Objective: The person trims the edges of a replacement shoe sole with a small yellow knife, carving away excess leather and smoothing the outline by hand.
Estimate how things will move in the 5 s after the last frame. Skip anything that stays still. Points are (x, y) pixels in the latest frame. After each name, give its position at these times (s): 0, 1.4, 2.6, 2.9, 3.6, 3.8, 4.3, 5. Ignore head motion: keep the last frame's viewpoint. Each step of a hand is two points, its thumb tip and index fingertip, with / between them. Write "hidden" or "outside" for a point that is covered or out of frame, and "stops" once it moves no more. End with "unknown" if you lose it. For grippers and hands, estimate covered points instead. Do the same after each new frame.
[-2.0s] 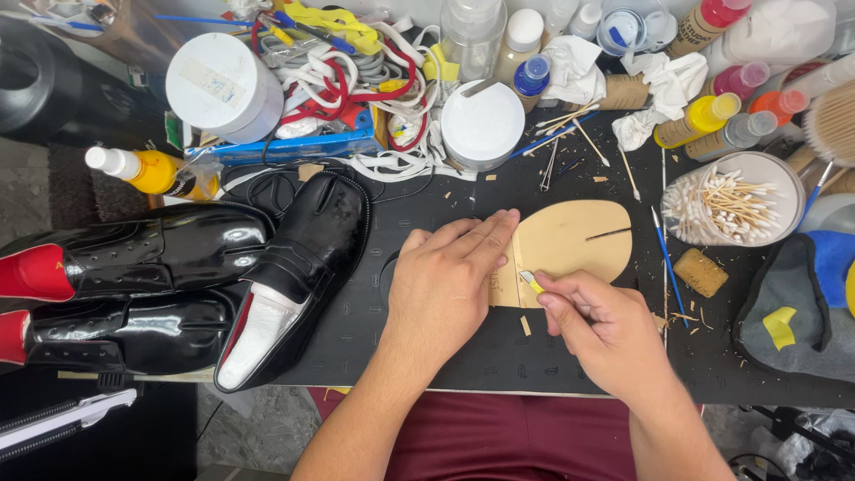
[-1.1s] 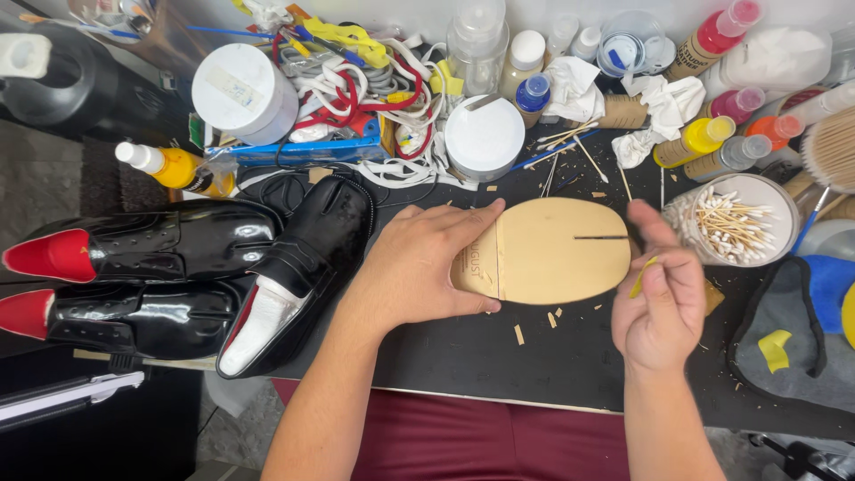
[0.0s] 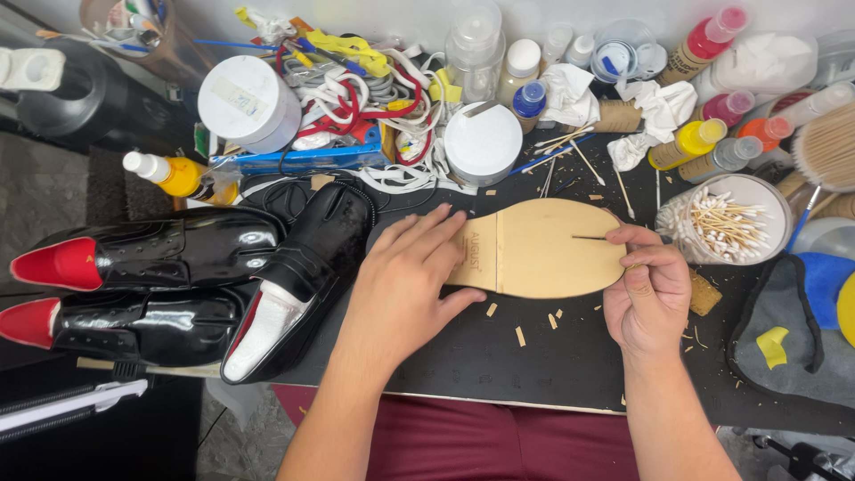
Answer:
black shoe with tan split-toe sole: (508, 250) (526, 288) (523, 280) (522, 280) (517, 278) stops
small yellow knife: hidden (540, 264) (528, 257) (526, 258) (523, 262) (518, 255) (522, 262) (518, 263)
left hand: (477, 299)/(456, 257) (493, 321)/(504, 241) (489, 322)/(500, 237) (488, 324)/(499, 239) (488, 318)/(496, 234) (491, 321)/(499, 236) (491, 316)/(497, 236) (493, 323)/(494, 238)
right hand: (633, 269)/(631, 263) (543, 275)/(543, 250) (529, 273)/(535, 270) (528, 278)/(534, 272) (521, 278)/(525, 274) (516, 270)/(520, 268) (522, 277)/(528, 275) (517, 275)/(519, 274)

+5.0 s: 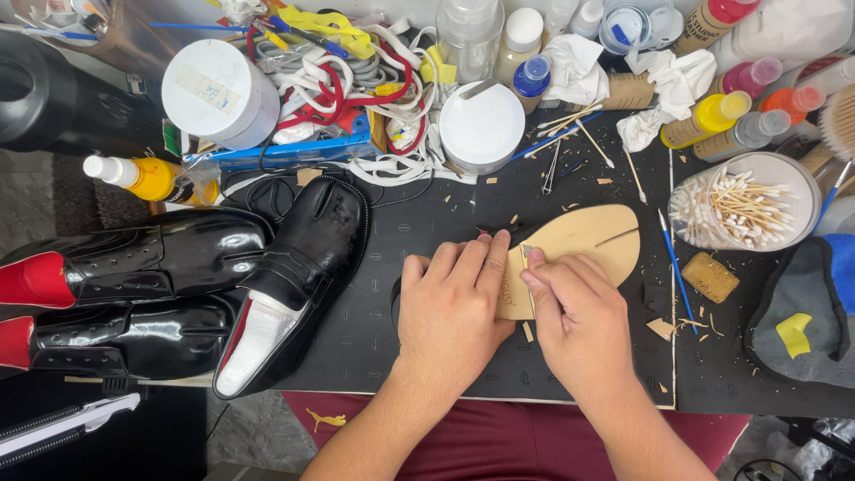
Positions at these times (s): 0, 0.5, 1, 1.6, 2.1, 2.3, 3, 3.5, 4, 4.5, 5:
small yellow knife: (528, 259) (528, 260) (564, 272) (558, 268) (551, 268) (549, 268) (538, 268) (569, 268) (564, 266) (541, 256) (534, 254)
left hand: (502, 321)/(501, 232) (504, 319)/(502, 231) (532, 277)/(516, 250) (507, 257)/(502, 252) (512, 267)/(506, 254) (511, 269)/(509, 253) (512, 266)/(500, 257) (509, 266)/(498, 260) (524, 281)/(514, 249) (494, 313)/(506, 228) (496, 314)/(509, 223)
right hand: (527, 271)/(530, 270) (529, 274)/(532, 258) (566, 289)/(569, 259) (554, 270)/(553, 257) (542, 267)/(545, 258) (542, 268)/(543, 256) (545, 283)/(545, 270) (541, 276)/(523, 251) (559, 273)/(548, 248) (549, 266)/(542, 247) (537, 263)/(535, 247)

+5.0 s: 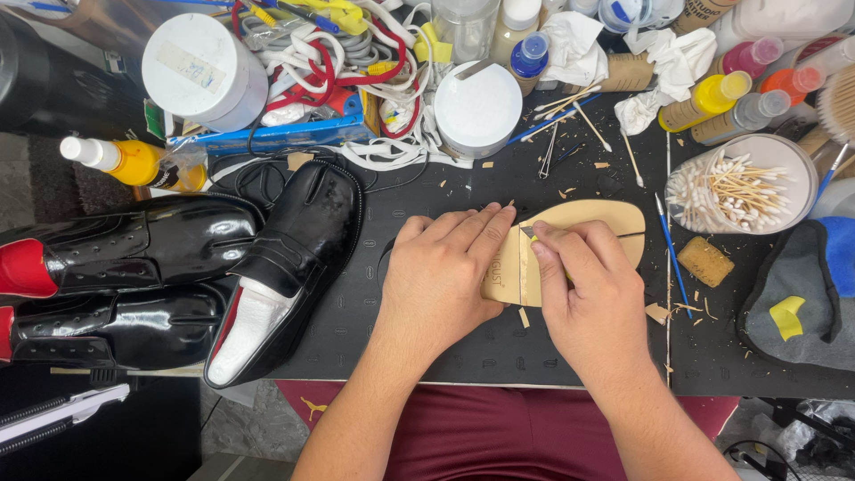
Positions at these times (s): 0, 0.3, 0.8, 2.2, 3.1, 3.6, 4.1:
right hand: (537, 247)/(535, 231) (542, 247)/(538, 229) (535, 252)/(538, 246) (539, 262)/(536, 238) (529, 266)/(528, 256) (527, 260)/(525, 247) (525, 259)/(525, 252)

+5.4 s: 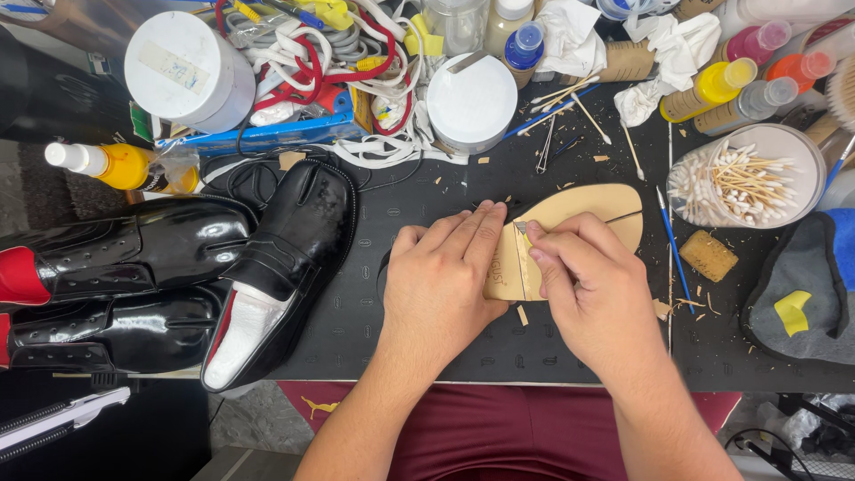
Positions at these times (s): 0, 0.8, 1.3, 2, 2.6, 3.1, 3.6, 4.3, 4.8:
black shoe with tan split-toe sole: (522, 259) (526, 255) (522, 241) (517, 240) (522, 249) stops
small yellow knife: (525, 232) (582, 247) hidden hidden (537, 231) (537, 233) (529, 233) (526, 241) (538, 242)
left hand: (495, 292)/(499, 205) (506, 310)/(529, 203) (498, 296)/(489, 198) (498, 296)/(493, 192) (495, 296)/(496, 198) stops
right hand: (537, 254)/(532, 242) (590, 261)/(587, 238) (549, 234)/(544, 220) (532, 258)/(526, 230) (546, 241)/(541, 219) (547, 246)/(534, 219) (538, 254)/(534, 240) (532, 262)/(531, 252) (542, 253)/(547, 237)

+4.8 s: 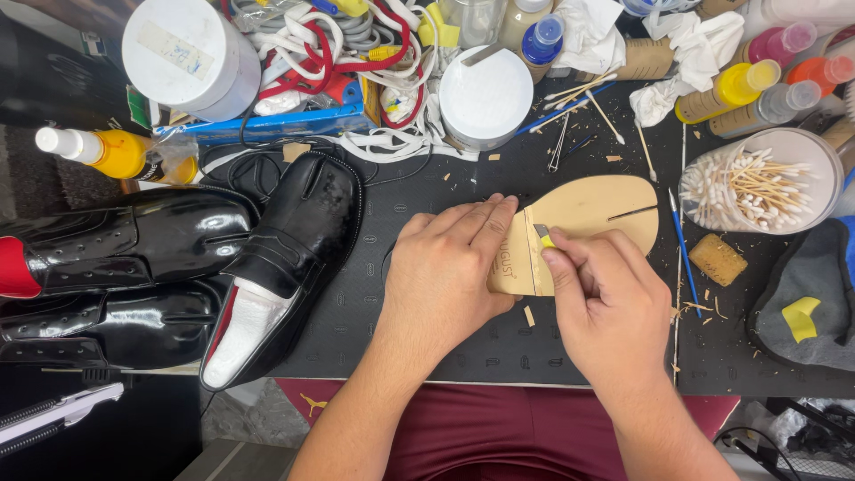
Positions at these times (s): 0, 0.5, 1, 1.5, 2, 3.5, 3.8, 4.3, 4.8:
right hand: (551, 253)/(556, 237) (549, 270)/(549, 242) (538, 263)/(540, 257) (537, 261)/(540, 255) (537, 267)/(537, 261) (562, 260)/(549, 233) (561, 261)/(547, 223) (547, 258)/(545, 245) (559, 259)/(549, 246)

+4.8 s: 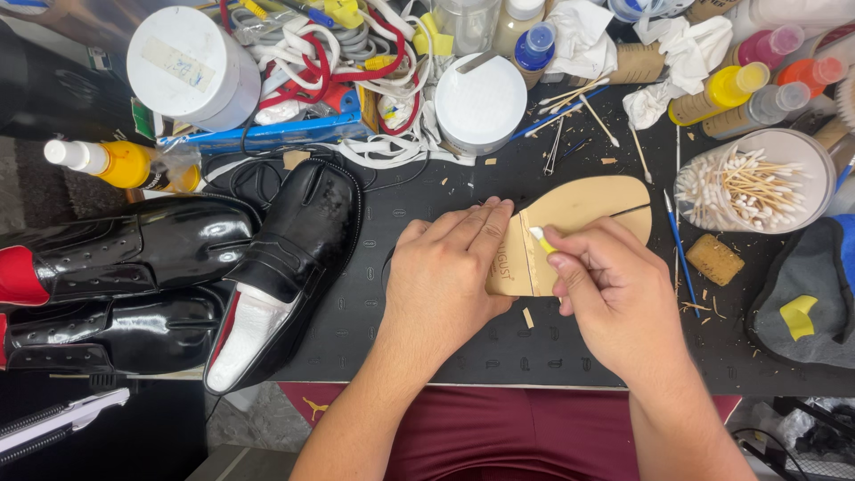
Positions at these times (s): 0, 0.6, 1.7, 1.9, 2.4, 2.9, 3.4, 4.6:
left hand: (494, 297)/(505, 201) (493, 295)/(506, 199) (495, 293)/(506, 198) (501, 291)/(506, 193) (524, 302)/(482, 287) (513, 304)/(510, 197) (513, 302)/(511, 197) (512, 303)/(508, 205)
right hand: (556, 258)/(546, 245) (545, 257)/(543, 246) (546, 263)/(543, 249) (562, 272)/(550, 252) (567, 258)/(565, 230) (544, 267)/(545, 253) (543, 260)/(540, 249) (534, 260)/(533, 255)

